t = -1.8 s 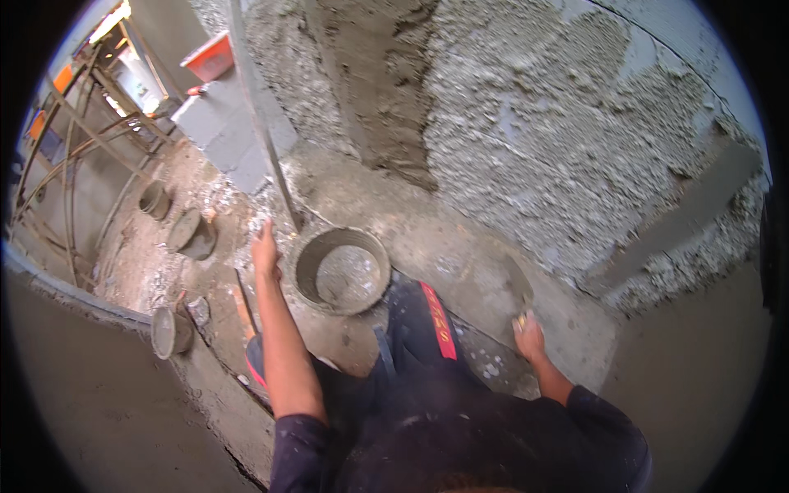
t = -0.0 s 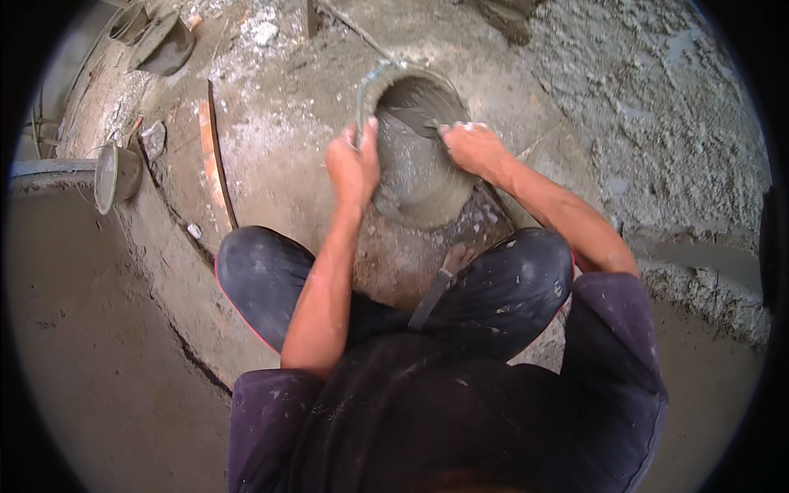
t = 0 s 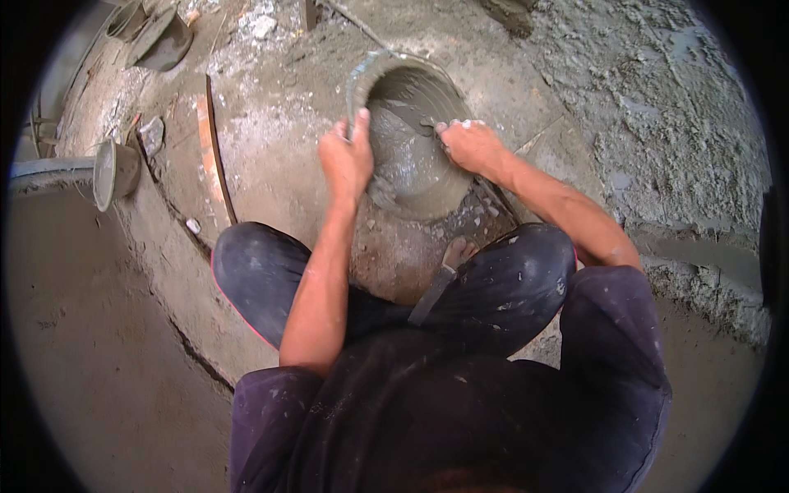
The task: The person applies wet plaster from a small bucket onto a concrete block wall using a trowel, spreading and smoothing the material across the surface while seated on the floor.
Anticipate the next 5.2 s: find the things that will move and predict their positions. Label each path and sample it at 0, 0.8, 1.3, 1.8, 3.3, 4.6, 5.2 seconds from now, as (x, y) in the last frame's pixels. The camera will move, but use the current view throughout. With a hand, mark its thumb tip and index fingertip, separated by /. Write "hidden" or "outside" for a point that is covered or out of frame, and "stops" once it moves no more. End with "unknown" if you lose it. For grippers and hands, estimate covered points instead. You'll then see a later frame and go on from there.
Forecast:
trowel with wooden handle: (413, 120) (413, 152) (417, 181) (409, 114) (555, 63) (456, 156) (458, 106)
left hand: (360, 113)/(349, 122) (354, 119)/(352, 135) (342, 127)/(349, 143) (340, 124)/(346, 146) (339, 107)/(346, 117) (328, 114)/(341, 128) (364, 110)/(356, 118)
right hand: (465, 141)/(460, 136) (456, 163)/(454, 162) (446, 188)/(456, 179) (460, 137)/(464, 130) (584, 86)/(583, 92) (523, 163)/(528, 167) (513, 136)/(513, 130)

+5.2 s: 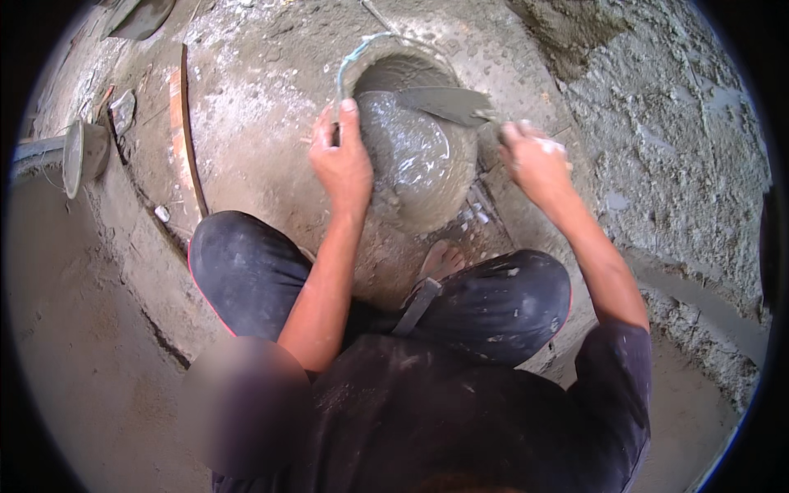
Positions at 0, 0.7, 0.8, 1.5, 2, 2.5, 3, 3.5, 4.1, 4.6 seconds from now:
mortar-coated bucket with wire handle: (409, 138) (397, 136) (396, 133) (408, 138) (406, 141) (397, 130) (396, 135) (404, 145) (407, 141) (382, 123)
trowel with wooden handle: (454, 106) (431, 156) (437, 162) (488, 103) (413, 186) (451, 146) hidden (412, 140) (417, 179) (450, 158)
left hand: (347, 107)/(337, 113) (321, 115)/(332, 124) (314, 112)/(329, 126) (346, 109)/(341, 115) (350, 112)/(347, 113) (321, 111)/(332, 123) (327, 114)/(322, 121) (348, 127)/(343, 121) (344, 121)/(343, 116) (299, 129)/(298, 146)
right hand: (511, 145)/(512, 138) (498, 192)/(507, 177) (517, 199)/(527, 183) (555, 147)/(559, 130) (452, 196)/(454, 182) (528, 186)/(540, 169) unknown

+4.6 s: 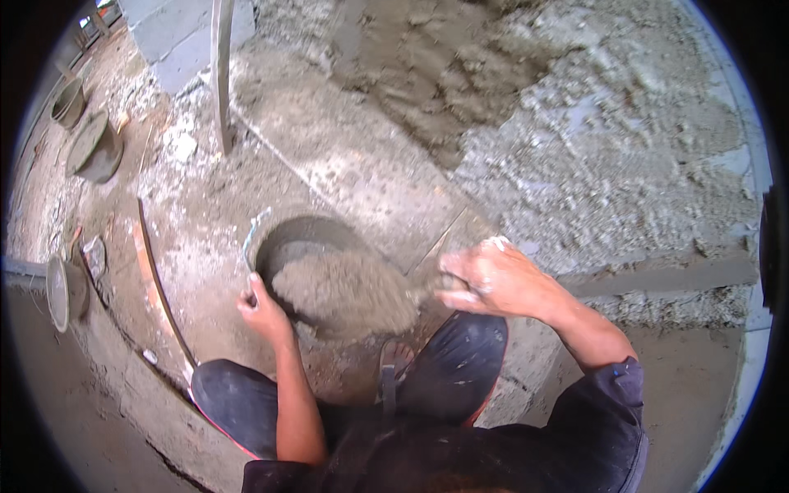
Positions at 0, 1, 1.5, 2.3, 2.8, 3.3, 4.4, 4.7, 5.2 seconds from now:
mortar-coated bucket with wire handle: (314, 261) outside hidden (125, 492) (660, 227) hidden (596, 479) hidden hidden
trowel with wooden handle: (360, 293) outside outside outside (614, 204) outside (711, 353) (751, 252) hidden
left hand: (253, 278)/(254, 290) outside unknown
right hand: (449, 295)/(458, 274) outside/(450, 478) unknown

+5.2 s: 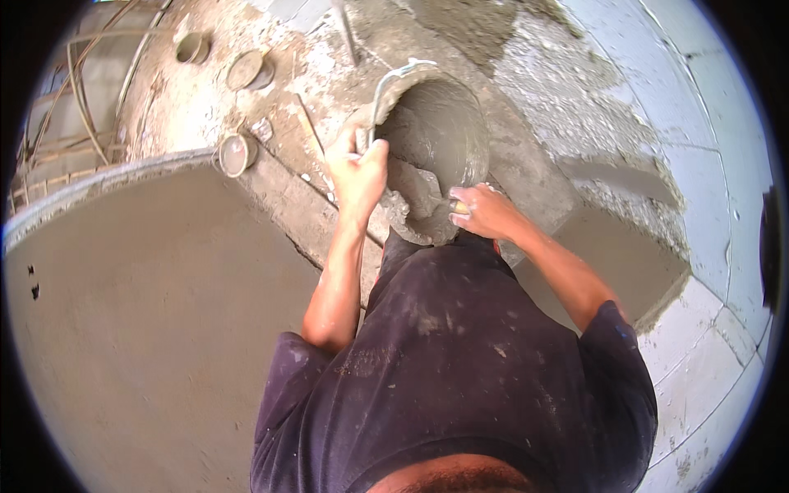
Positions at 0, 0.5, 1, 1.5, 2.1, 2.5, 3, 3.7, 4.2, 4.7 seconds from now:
mortar-coated bucket with wire handle: (425, 154) (321, 182) (333, 198) (404, 98) (303, 143) (276, 191) (334, 147) (344, 126) (341, 121) (302, 63)
trowel with wooden handle: (419, 192) (344, 196) (470, 74) (414, 142) (329, 146) (464, 41) (491, 3) (410, 58) (374, 114) (342, 43)
left hand: (376, 142)/(375, 144) (294, 220)/(292, 219) (307, 232)/(304, 234) (360, 117)/(358, 119) (273, 172)/(269, 171) (249, 228)/(248, 227) (300, 189)/(294, 188) (308, 159)/(305, 158) (296, 137)/(295, 135) (263, 57)/(263, 52)
right hand: (456, 216)/(455, 195) (397, 203)/(403, 188) (505, 91)/(510, 85) (448, 146)/(449, 138) (380, 156)/(390, 147) (500, 57)/(502, 56) (518, 23)/(525, 24) (476, 65)/(474, 57) (420, 127)/(418, 119) (354, 80)/(359, 77)

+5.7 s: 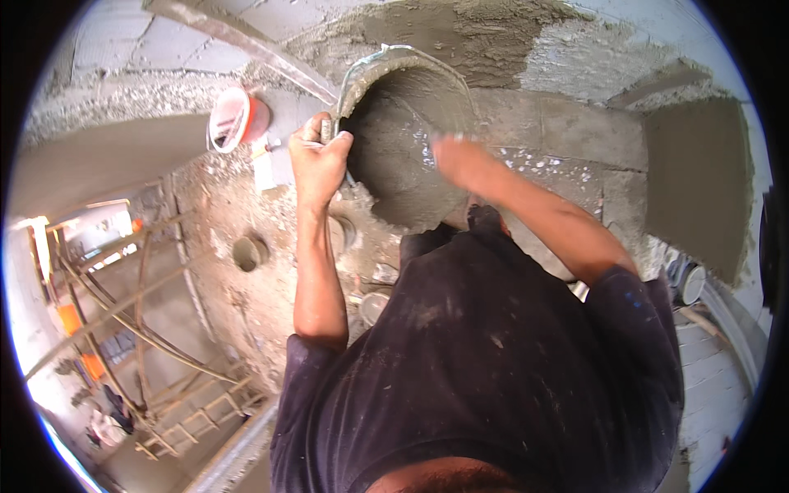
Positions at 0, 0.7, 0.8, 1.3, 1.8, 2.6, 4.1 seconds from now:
mortar-coated bucket with wire handle: (407, 142) (395, 108) (392, 103) (396, 121) (405, 112) (423, 98) (423, 84)
trowel with wooden handle: (413, 129) (392, 145) (390, 136) (557, 205) (528, 51) (414, 143) (531, 77)
left hand: (338, 138)/(338, 134) (344, 95)/(344, 88) (341, 97)/(341, 89) (348, 105)/(352, 94) (358, 107)/(359, 100) (408, 63)/(414, 49) (372, 68)/(372, 64)
right hand: (440, 164)/(443, 163) (396, 191)/(403, 194) (390, 186)/(398, 190) (512, 197)/(510, 198) (481, 66)/(503, 72) (409, 174)/(412, 176) (480, 97)/(498, 100)

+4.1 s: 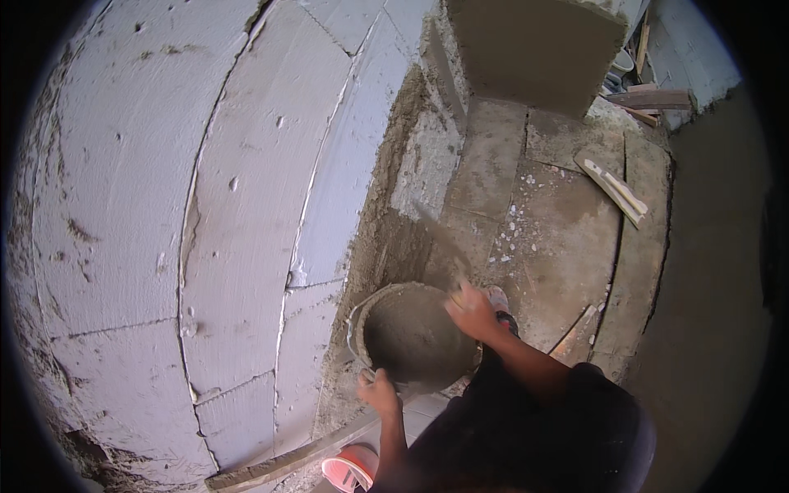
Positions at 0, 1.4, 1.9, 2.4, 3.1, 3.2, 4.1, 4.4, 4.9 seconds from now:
mortar-coated bucket with wire handle: (414, 336) (388, 340) (441, 315) (496, 289) (458, 312) (450, 320) (460, 348) (467, 360) (518, 378)
trowel with wooden handle: (443, 240) (411, 301) (461, 345) (481, 342) (544, 268) (598, 234) (496, 333) (499, 326) (521, 358)
left hand: (381, 371)/(377, 368) (327, 364)/(320, 364) (399, 315)/(397, 308) (483, 301)/(478, 295) (416, 339)/(414, 337) (415, 350)/(413, 349) (436, 352)/(428, 347) (448, 351)/(439, 347) (517, 372)/(508, 366)
right hand: (449, 301)/(455, 282) (451, 334)/(455, 323) (506, 340)/(507, 328) (499, 365)/(507, 361) (547, 320)/(547, 319) (579, 292)/(577, 291) (518, 340)/(523, 334) (516, 350)/(517, 348) (530, 374)/(531, 367)

